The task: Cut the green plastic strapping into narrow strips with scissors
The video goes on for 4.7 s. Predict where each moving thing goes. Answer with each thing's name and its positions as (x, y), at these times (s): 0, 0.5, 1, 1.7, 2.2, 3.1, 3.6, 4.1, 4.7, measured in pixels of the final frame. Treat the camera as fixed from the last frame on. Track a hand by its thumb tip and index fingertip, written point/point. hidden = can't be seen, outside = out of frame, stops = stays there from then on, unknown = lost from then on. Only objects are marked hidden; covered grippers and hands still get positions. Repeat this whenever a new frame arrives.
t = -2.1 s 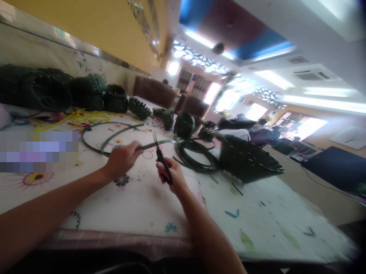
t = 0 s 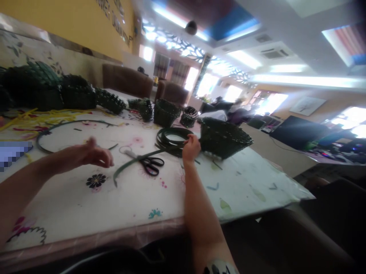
black-handled scissors: (145, 161) (145, 161) (142, 160) (139, 161) (139, 164) (119, 165) (117, 167) stops
long green plastic strap: (143, 157) (131, 167) (100, 142) (53, 103) (22, 82) outside outside outside outside
left hand: (101, 141)/(105, 164) (128, 173)/(132, 164) unknown
right hand: (192, 138)/(186, 135) (179, 134)/(171, 129) (145, 162)/(145, 153) (145, 169)/(146, 162) (147, 169)/(147, 167) (118, 175)/(127, 173) (117, 175)/(126, 177) stops

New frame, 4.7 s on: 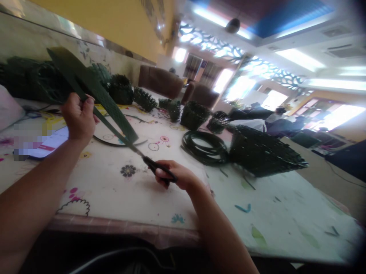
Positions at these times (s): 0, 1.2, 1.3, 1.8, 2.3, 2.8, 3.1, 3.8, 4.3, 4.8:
long green plastic strap: (64, 70) (65, 72) (65, 72) (64, 71) (53, 66) (58, 69) (57, 75) (57, 73) (67, 82) (76, 83)
left hand: (91, 101)/(94, 102) (90, 100)/(93, 102) (90, 100)/(92, 101) (92, 101)/(92, 103) (85, 99)/(83, 101) (91, 103)/(92, 103) (90, 103)/(91, 104) (93, 105)/(94, 107) (106, 112)/(108, 115) (117, 120)/(117, 122)

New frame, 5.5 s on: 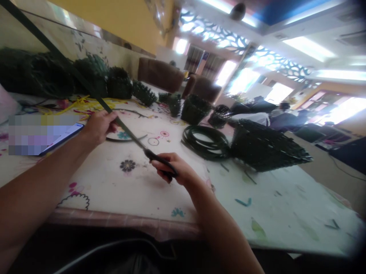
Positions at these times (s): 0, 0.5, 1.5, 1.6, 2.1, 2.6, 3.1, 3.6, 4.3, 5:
long green plastic strap: (71, 69) (71, 69) (76, 70) (81, 69) (82, 71) (91, 72) (81, 71) (91, 73) (84, 72) (89, 73)
left hand: (117, 115)/(117, 116) (117, 114)/(116, 115) (120, 115)/(118, 117) (121, 116)/(119, 118) (121, 118)/(120, 119) (120, 118)/(122, 121) (122, 119)/(123, 123) (117, 116)/(120, 121) stops
right hand: (150, 163)/(155, 168) (146, 165)/(153, 167) (145, 162)/(152, 168) (146, 163)/(153, 168) (145, 165)/(153, 169) (144, 167)/(149, 169) (146, 165)/(151, 169) (144, 167)/(151, 169) (143, 165)/(150, 170) (143, 168)/(148, 168)

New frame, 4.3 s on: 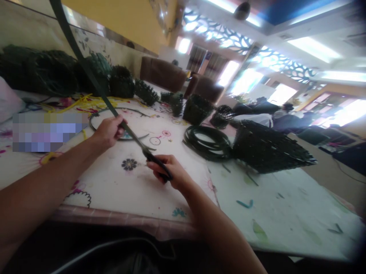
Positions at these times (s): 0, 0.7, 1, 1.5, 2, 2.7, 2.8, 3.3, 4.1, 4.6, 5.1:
long green plastic strap: (88, 70) (93, 71) (92, 73) (85, 72) (93, 74) (93, 75) (93, 76) (90, 75) stops

